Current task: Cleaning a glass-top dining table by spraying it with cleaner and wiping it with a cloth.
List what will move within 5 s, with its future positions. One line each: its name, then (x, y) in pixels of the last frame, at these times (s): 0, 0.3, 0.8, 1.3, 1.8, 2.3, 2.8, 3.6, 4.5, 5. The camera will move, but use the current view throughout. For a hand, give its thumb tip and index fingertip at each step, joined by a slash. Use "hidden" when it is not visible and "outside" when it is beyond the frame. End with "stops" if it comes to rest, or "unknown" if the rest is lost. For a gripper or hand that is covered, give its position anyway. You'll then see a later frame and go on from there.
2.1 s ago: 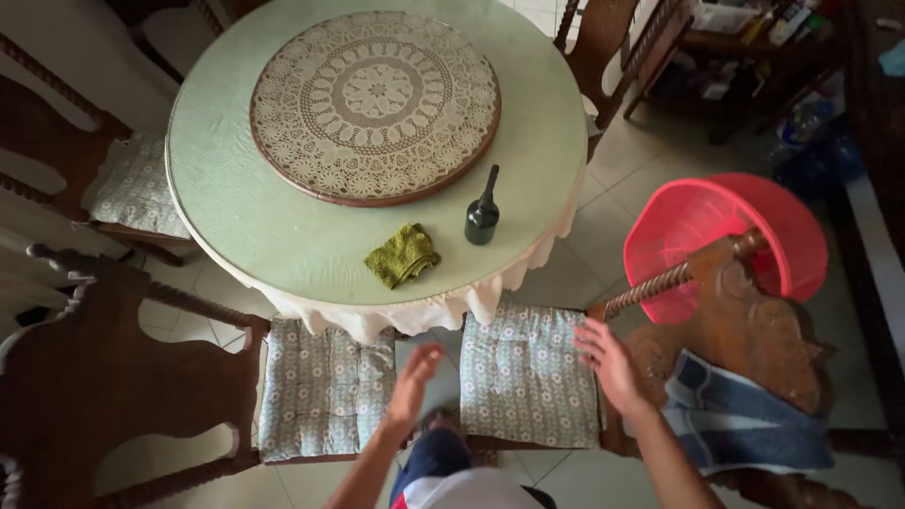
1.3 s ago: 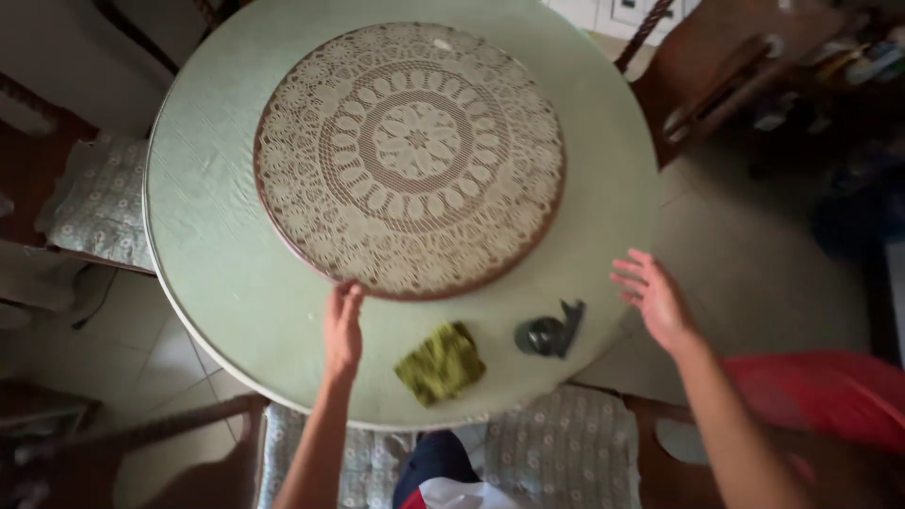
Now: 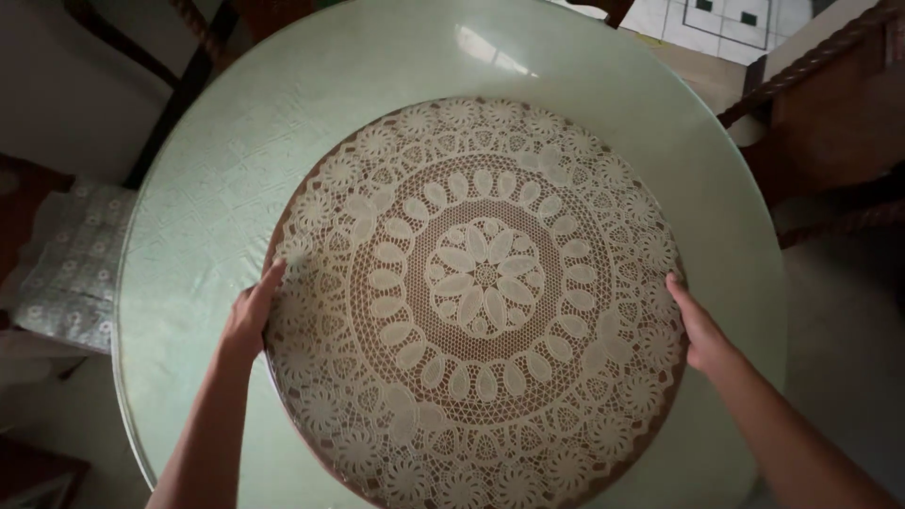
left hand: (291, 258)/(291, 287) (280, 270)/(278, 307) (262, 285)/(257, 328) (262, 279)/(265, 307) (259, 285)/(258, 317) (273, 289)/(259, 328) (276, 287)/(260, 325) (279, 279)/(280, 315) (274, 279)/(261, 314) (270, 283)/(260, 322)
right hand: (667, 268)/(661, 290) (669, 277)/(671, 302) (670, 299)/(660, 317) (674, 296)/(671, 312) (681, 301)/(678, 309) (684, 319)/(681, 330) (679, 319)/(679, 329) (675, 308)/(667, 333) (671, 297)/(673, 333) (670, 297)/(673, 315)

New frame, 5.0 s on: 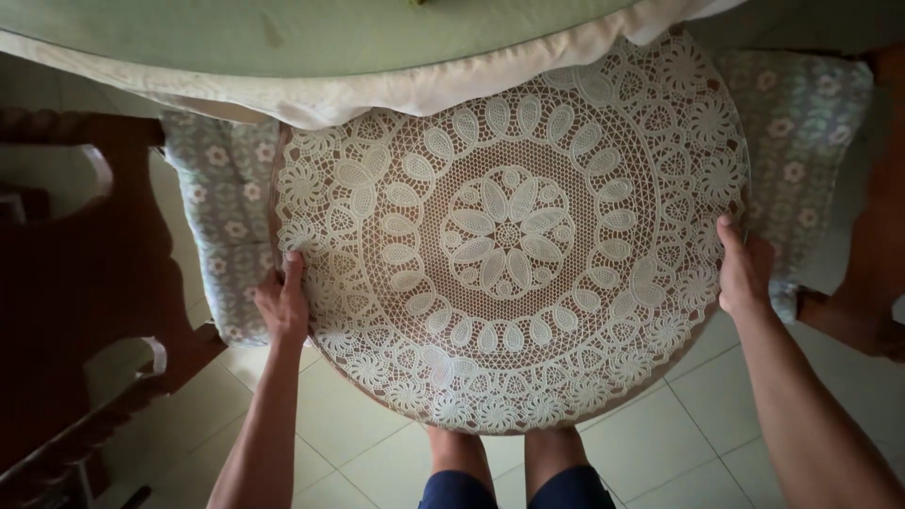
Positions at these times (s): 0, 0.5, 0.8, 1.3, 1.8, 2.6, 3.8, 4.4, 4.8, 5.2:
round lace-covered lazy Susan: (508, 233) (506, 230) (505, 229) (506, 266) stops
left hand: (290, 254)/(294, 289) (292, 250)/(295, 282) (291, 249)/(288, 260) (391, 355)/(349, 315) outside outside outside unknown
right hand: (726, 217)/(726, 227) (721, 213)/(722, 245) (718, 211)/(746, 217) (625, 356)/(673, 288) outside outside outside unknown

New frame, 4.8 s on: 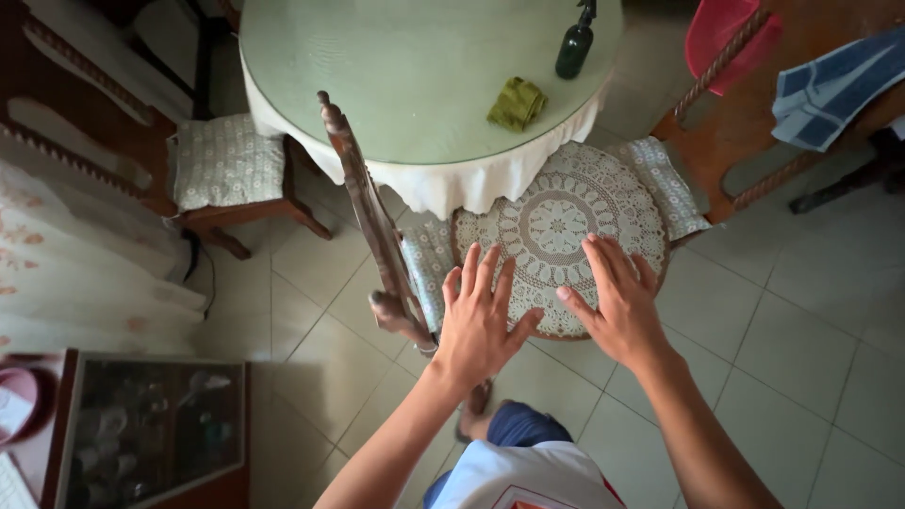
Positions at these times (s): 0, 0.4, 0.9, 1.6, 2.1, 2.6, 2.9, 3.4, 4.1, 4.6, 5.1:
dark green spray bottle: (575, 44) (575, 44) (575, 44) (575, 44) (575, 44) (575, 44) (575, 44) (575, 44) (575, 44) (557, 18) outside
left hand: (544, 312)/(511, 261) (500, 251)/(473, 201) (375, 182)/(367, 133) (266, 101)/(279, 69) (258, 36)/(264, 17) (250, 4)/outside (294, 3)/outside outside (449, 4)/outside outside (345, 9)/(350, 1)
right hand: (555, 288)/(583, 241) (509, 225)/(543, 179) (414, 175)/(451, 129) (345, 83)/(386, 66) (350, 52)/(372, 29) (316, 28)/(339, 4) (343, 21)/(381, 23) (438, 2)/(478, 16) (567, 37)/(592, 39) (558, 19)/(569, 11) outside

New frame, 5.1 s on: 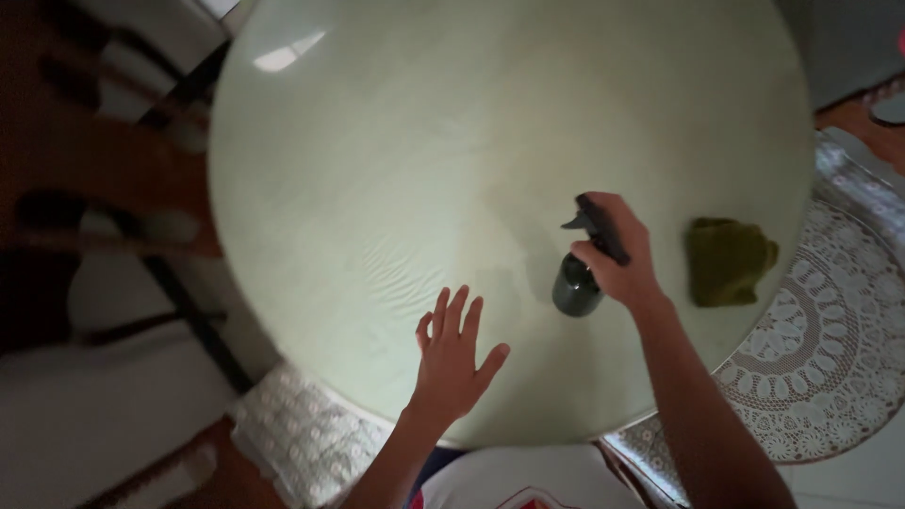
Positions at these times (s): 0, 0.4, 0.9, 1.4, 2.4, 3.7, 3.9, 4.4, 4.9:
dark green spray bottle: (584, 264) (498, 370) (458, 464) (449, 495) outside (532, 378) (521, 345) (444, 288) (422, 321)
left hand: (505, 347)/(478, 302) (432, 433)/(406, 385) (376, 482)/(355, 434) (366, 503)/(346, 453) (404, 486)/(388, 433) (429, 413)/(403, 366) (423, 386)/(393, 347) (390, 361)/(354, 336) (371, 362)/(336, 338)
right hand: (580, 252)/(583, 203) (476, 347)/(467, 320) (438, 427)/(434, 426) (417, 461)/(419, 457) (556, 472)/(562, 463) (515, 332)/(514, 333) (495, 305)/(494, 305) (412, 261)/(414, 259) (388, 316)/(389, 306)

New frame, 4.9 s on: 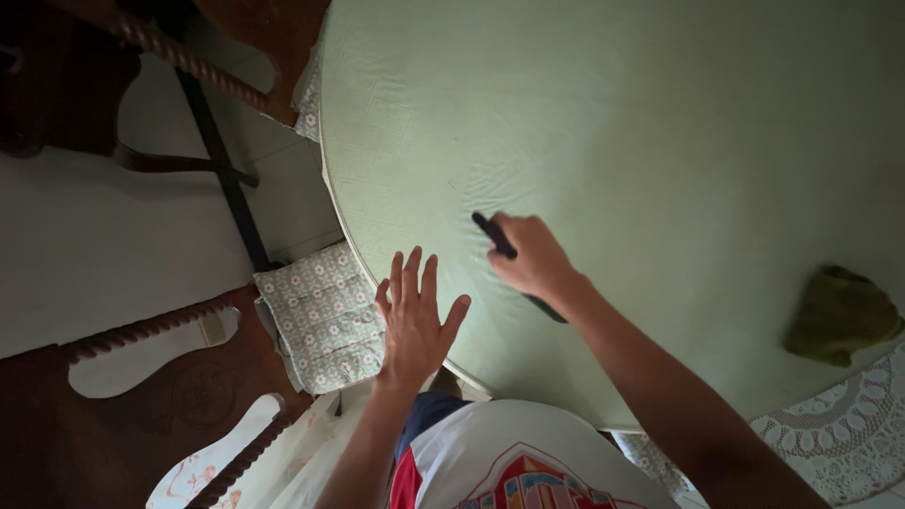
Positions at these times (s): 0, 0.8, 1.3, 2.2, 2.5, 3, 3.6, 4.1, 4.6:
dark green spray bottle: (526, 273) (586, 451) (588, 475) (439, 434) (361, 418) (344, 374) (340, 332) (339, 326) (338, 324)
left hand: (469, 297)/(433, 260) (443, 339)/(438, 291) (467, 388)/(474, 341) (406, 423)/(392, 374) (401, 422)/(376, 381) (367, 374)/(334, 355) (359, 331)/(332, 321) (360, 333)/(328, 322) (364, 340)/(322, 332)
right hand: (492, 256)/(496, 245) (583, 410)/(586, 396) (602, 431)/(608, 423) (422, 410)/(436, 384) (315, 434)/(327, 390) (358, 441)/(344, 380) (371, 432)/(367, 386) (368, 428)/(367, 380) (376, 427)/(372, 378)

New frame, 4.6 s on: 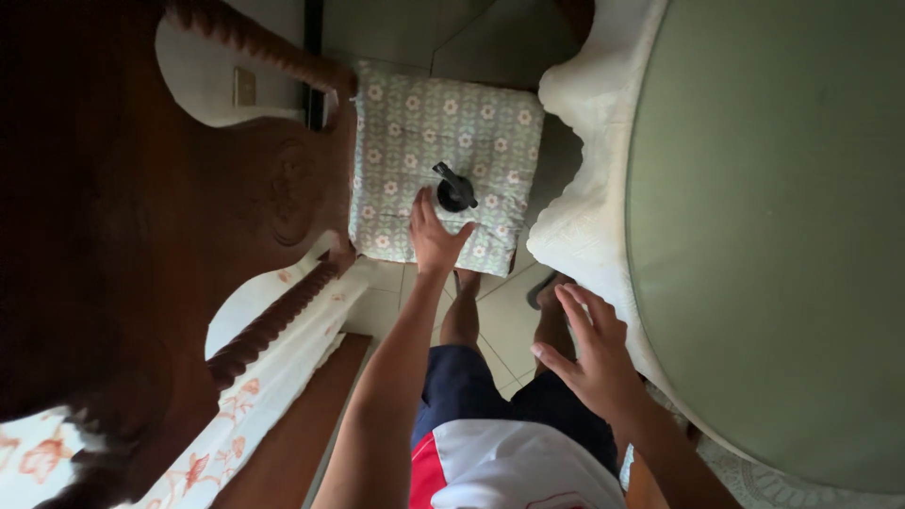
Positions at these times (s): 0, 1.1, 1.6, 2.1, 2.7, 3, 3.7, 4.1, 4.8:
olive green cloth: hidden outside outside (896, 454) (890, 445) (740, 354) (765, 394) (698, 271) (739, 307)
left hand: (473, 225)/(429, 189) (800, 381)/(834, 355) (821, 393)/(842, 367) (827, 381)/(842, 357) (821, 356)/(824, 342) (789, 369)/(795, 353) (644, 339)/(658, 320) (621, 324)/(636, 308) (613, 272)/(629, 252)
right hand: (534, 351)/(557, 291) outside outside outside outside (735, 357)/(761, 344) (766, 391)/(816, 400) (660, 269)/(723, 262) (721, 281)/(776, 279)

